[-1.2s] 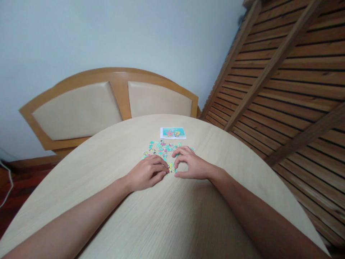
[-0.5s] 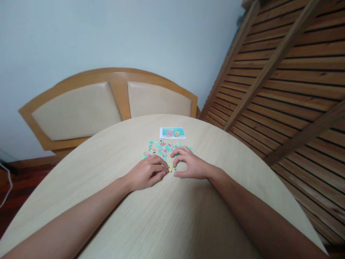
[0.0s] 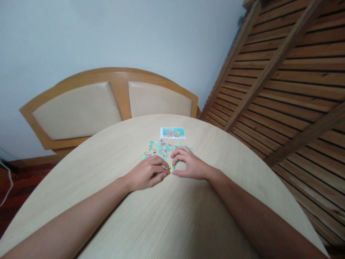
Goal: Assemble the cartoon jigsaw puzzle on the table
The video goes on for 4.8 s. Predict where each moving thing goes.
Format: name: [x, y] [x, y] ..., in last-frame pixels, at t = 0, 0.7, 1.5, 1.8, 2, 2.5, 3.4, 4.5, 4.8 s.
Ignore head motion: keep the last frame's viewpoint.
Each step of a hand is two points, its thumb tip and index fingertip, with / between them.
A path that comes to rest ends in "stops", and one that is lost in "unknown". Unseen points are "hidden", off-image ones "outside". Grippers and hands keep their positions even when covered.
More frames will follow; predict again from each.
left hand: [166, 175]/[171, 176] [166, 175]/[170, 175] [166, 175]/[171, 177] [166, 176]/[171, 177] [166, 176]/[171, 177] [166, 177]/[171, 178] [166, 177]/[171, 178] [166, 176]/[172, 178] [163, 166]/[166, 165]
right hand: [173, 173]/[174, 168] [175, 170]/[174, 169] [174, 175]/[174, 173] [174, 175]/[175, 173] [175, 169]/[174, 168] [176, 158]/[173, 149] [174, 161]/[172, 149] [177, 165]/[173, 161] [172, 162]/[171, 160]

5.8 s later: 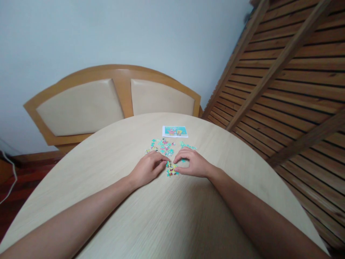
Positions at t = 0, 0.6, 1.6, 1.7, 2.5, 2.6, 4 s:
left hand: [166, 162]/[170, 163] [168, 166]/[172, 167] [166, 170]/[168, 173] [166, 172]/[167, 174] [160, 159]/[164, 157] [162, 161]/[166, 160] [157, 158]/[159, 157]
right hand: [174, 170]/[174, 167] [173, 176]/[173, 168] [173, 175]/[175, 168] [173, 175]/[174, 168] [174, 162]/[171, 158] [175, 161]/[173, 160] [179, 156]/[175, 152]

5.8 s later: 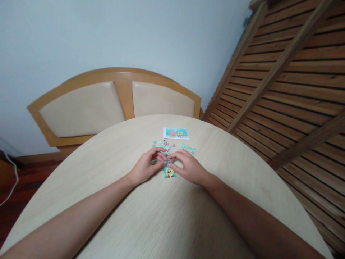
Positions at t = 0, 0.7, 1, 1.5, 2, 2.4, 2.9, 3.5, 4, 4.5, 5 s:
small turquoise puzzle piece: [168, 161] [176, 165] [174, 168] [175, 169] [175, 170] hidden hidden hidden hidden hidden hidden
left hand: [168, 162]/[167, 153] [168, 179]/[171, 178] [167, 179]/[172, 178] [167, 181]/[173, 178] [167, 181]/[173, 179] [169, 184]/[177, 176] [171, 186]/[179, 182] [157, 156]/[161, 151] [163, 162]/[167, 157] [163, 163]/[165, 158] [165, 160]/[165, 158]
right hand: [169, 165]/[166, 160] [178, 165]/[176, 165] [176, 168]/[176, 168] [177, 169]/[177, 169] [175, 169]/[177, 171] [178, 160]/[173, 160] [180, 158]/[177, 157] [183, 154]/[180, 152] [174, 165]/[170, 162] [172, 173]/[168, 164] [170, 166]/[166, 161]

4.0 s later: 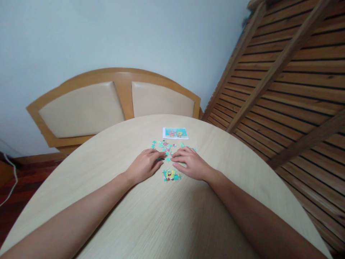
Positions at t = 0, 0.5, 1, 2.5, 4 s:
small multicolored puzzle piece: hidden [164, 157] [166, 160] [168, 169] hidden
left hand: [162, 162]/[166, 157] [162, 163]/[165, 158] [164, 160]/[164, 158] [166, 171]/[167, 171] [145, 148]/[148, 145]
right hand: [173, 165]/[170, 162] [172, 173]/[167, 164] [169, 166]/[166, 161] [173, 173]/[173, 177] [177, 162]/[173, 161]

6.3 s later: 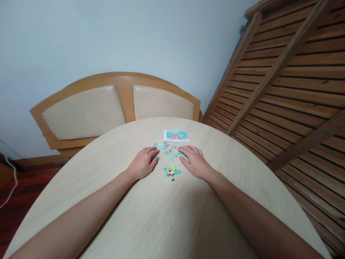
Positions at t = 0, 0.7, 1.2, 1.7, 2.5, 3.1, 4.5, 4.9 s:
puzzle piece with black patch: [165, 142] [165, 142] [164, 143] [164, 144] [164, 145] [173, 167] [176, 173] [177, 177]
left hand: [158, 157]/[160, 152] [159, 158]/[163, 152] [159, 158]/[162, 154] [159, 159]/[162, 155] [159, 158]/[162, 155] [170, 169]/[173, 169] [167, 167]/[170, 166] [168, 172]/[174, 172]
right hand: [180, 156]/[176, 150] [169, 145]/[168, 143] [164, 143]/[167, 142] [166, 144]/[166, 142] [165, 146]/[163, 142] [173, 168]/[173, 161] [175, 176]/[174, 171] [177, 181]/[174, 176]

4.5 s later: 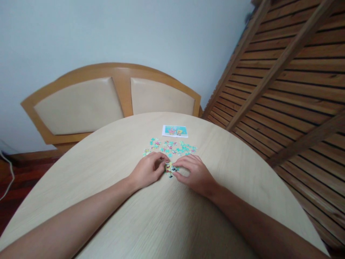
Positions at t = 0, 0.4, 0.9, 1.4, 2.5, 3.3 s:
puzzle piece with black patch: [175, 170] [176, 174] stops
left hand: [165, 163]/[169, 162] [167, 169]/[173, 169] [169, 171]/[174, 171] [170, 171]/[173, 171] [170, 177]/[173, 172] [165, 164]/[168, 154]
right hand: [174, 172]/[173, 168] [175, 178]/[172, 173] [177, 181]/[173, 175] [177, 179]/[174, 174] [177, 177]/[172, 174] [177, 176]/[172, 174]

